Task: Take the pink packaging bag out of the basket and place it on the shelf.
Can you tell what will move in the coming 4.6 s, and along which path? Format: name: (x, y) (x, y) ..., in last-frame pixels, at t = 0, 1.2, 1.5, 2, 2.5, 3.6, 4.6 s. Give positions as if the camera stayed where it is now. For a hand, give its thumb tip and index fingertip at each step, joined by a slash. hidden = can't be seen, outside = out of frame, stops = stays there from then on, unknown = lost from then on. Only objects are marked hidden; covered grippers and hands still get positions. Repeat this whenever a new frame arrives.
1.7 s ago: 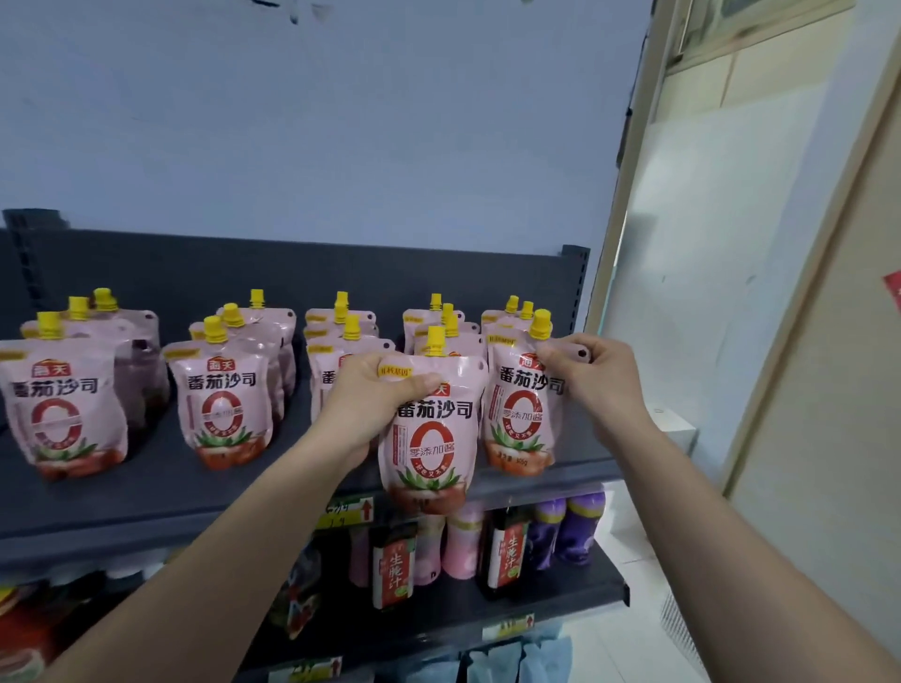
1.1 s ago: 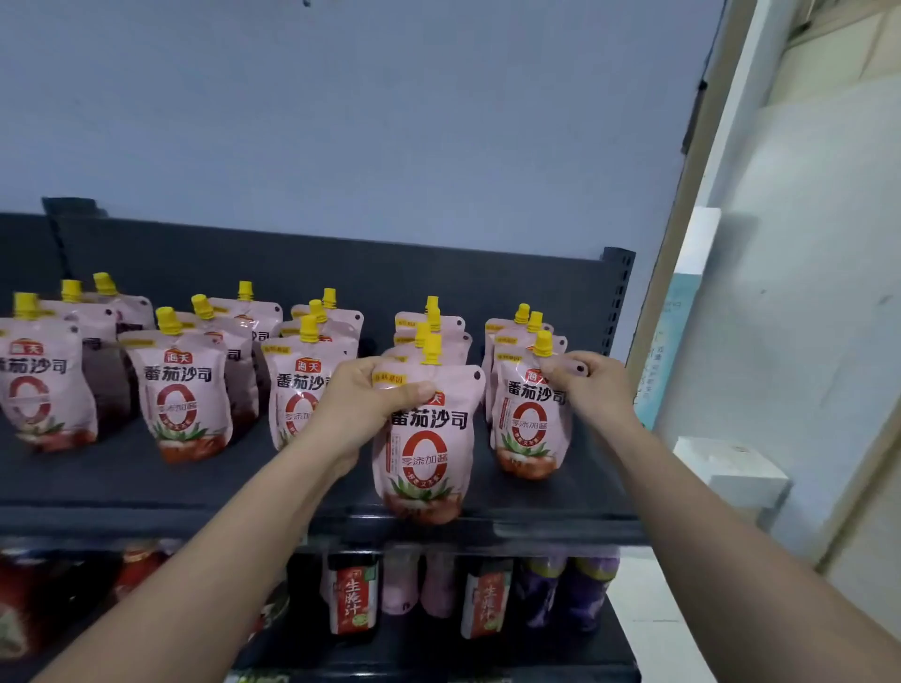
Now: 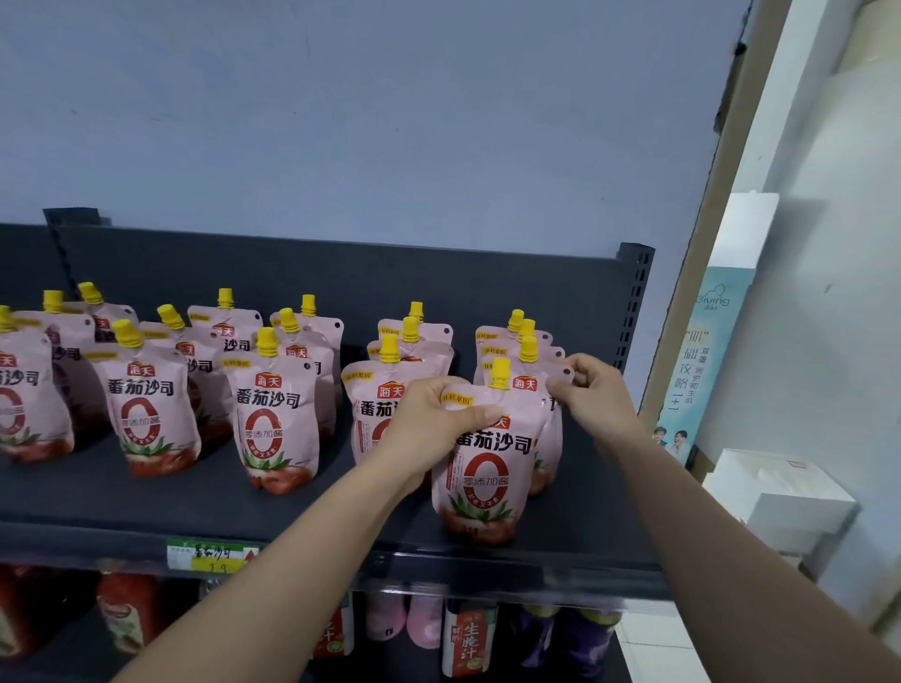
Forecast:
pink ketchup pouch with yellow cap: (487, 462) (517, 448) (518, 451) (518, 454) (518, 453) (516, 454) (511, 457)
pink ketchup pouch with yellow cap: (542, 415) (536, 376) (537, 375) (538, 373) (543, 373) (534, 379) (534, 383)
left hand: (497, 411)/(487, 400) (520, 407)/(521, 396) (521, 411)/(520, 397) (522, 418)/(515, 384) (510, 412)/(506, 370) (504, 411)/(495, 405) (502, 367)/(495, 368)
right hand: (548, 383)/(546, 375) (546, 378)/(545, 367) (546, 381)/(546, 369) (539, 384)/(557, 363) (553, 388)/(556, 375) (534, 424)/(527, 405) (534, 445)/(529, 433)

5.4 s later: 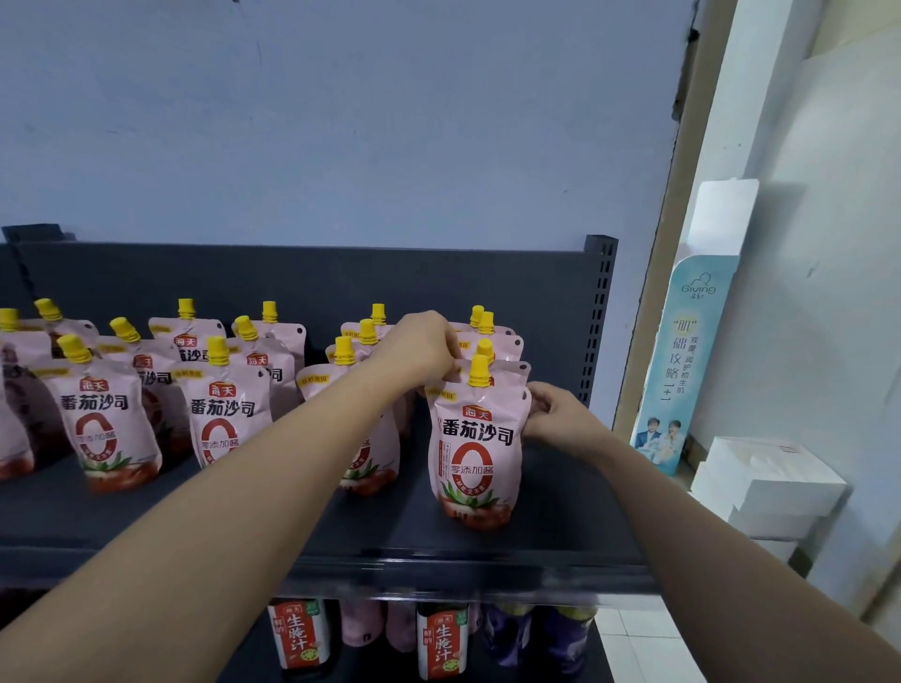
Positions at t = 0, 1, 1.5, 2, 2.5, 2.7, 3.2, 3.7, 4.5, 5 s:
pink ketchup pouch with yellow cap: (511, 377) (480, 393) stops
left hand: (457, 364)/(460, 357) (224, 322)/(213, 296) outside unknown
right hand: (505, 432)/(502, 401) (306, 334)/(318, 281) outside outside outside outside outside outside outside outside

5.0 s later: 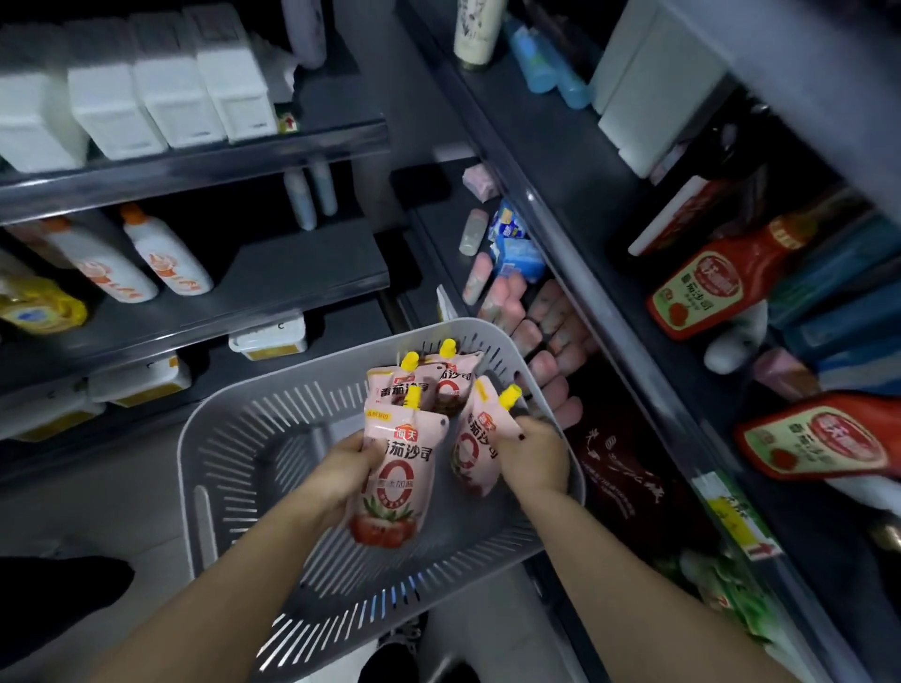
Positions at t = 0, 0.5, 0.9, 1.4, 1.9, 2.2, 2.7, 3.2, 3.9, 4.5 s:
pink ketchup pouch with yellow cap: (397, 476) (614, 454) hidden hidden hidden hidden hidden hidden hidden hidden
pink ketchup pouch with yellow cap: (480, 439) (760, 481) hidden hidden hidden hidden hidden hidden hidden hidden
left hand: (382, 445)/(395, 450) (579, 396)/(612, 403) unknown
right hand: (495, 433)/(498, 444) (801, 479)/(830, 531) unknown

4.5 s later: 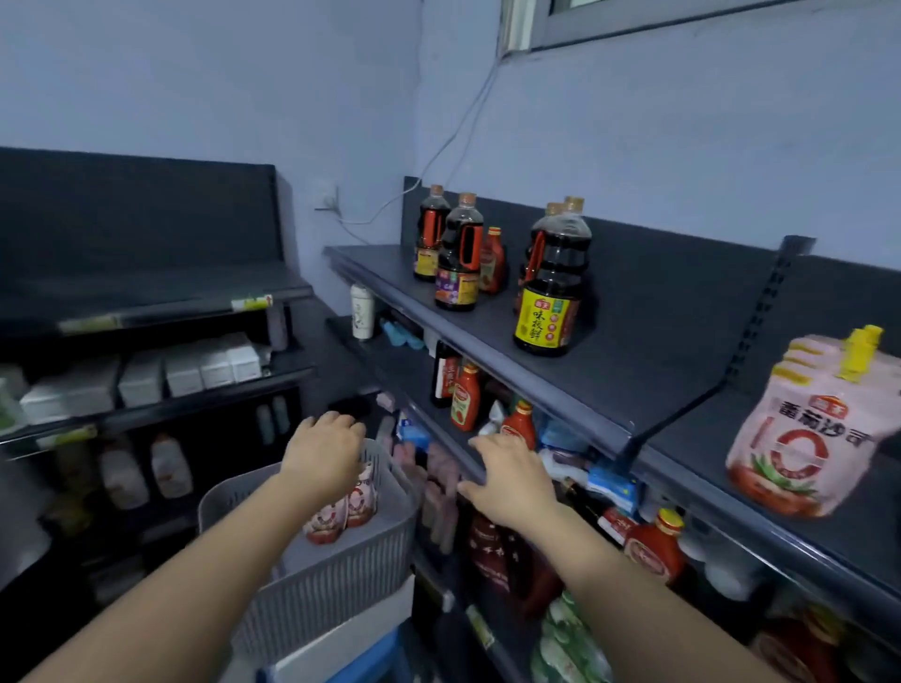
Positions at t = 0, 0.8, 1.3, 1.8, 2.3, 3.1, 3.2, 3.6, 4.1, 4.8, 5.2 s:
pink ketchup pouch with yellow cap: (327, 520) (327, 520) (326, 500) (332, 508) (334, 520) (326, 473) (330, 464) (409, 458) (632, 560) outside outside
pink ketchup pouch with yellow cap: (360, 497) (360, 497) (353, 485) (356, 504) (356, 507) (371, 472) (380, 466) (461, 471) (770, 639) outside outside
left hand: (362, 460)/(358, 437) (276, 487)/(282, 478) (305, 507)/(304, 485) (322, 504)/(309, 500) (323, 509)/(314, 507) (313, 453)/(316, 454) (319, 440)/(323, 443) (398, 425)/(399, 434) (616, 511)/(628, 521) outside outside
right hand: (458, 479)/(470, 450) (348, 475)/(357, 459) (356, 481)/(358, 455) (356, 488)/(360, 488) (364, 497)/(359, 493) (383, 455)/(385, 452) (395, 447)/(395, 444) (481, 439)/(477, 454) (831, 605)/(873, 675) outside unknown

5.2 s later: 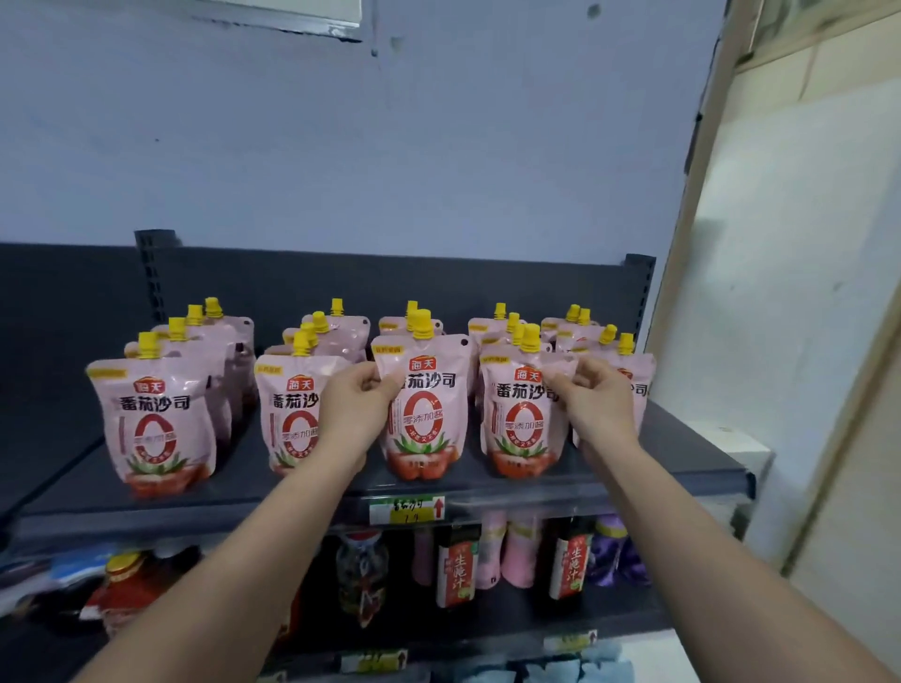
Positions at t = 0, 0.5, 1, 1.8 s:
left hand: (398, 375)/(403, 388) (405, 385)/(408, 397) (401, 406)/(409, 405) (401, 402)/(408, 399)
right hand: (543, 373)/(545, 370) (549, 381)/(549, 372) (545, 390)/(544, 386) (546, 394)/(541, 399)

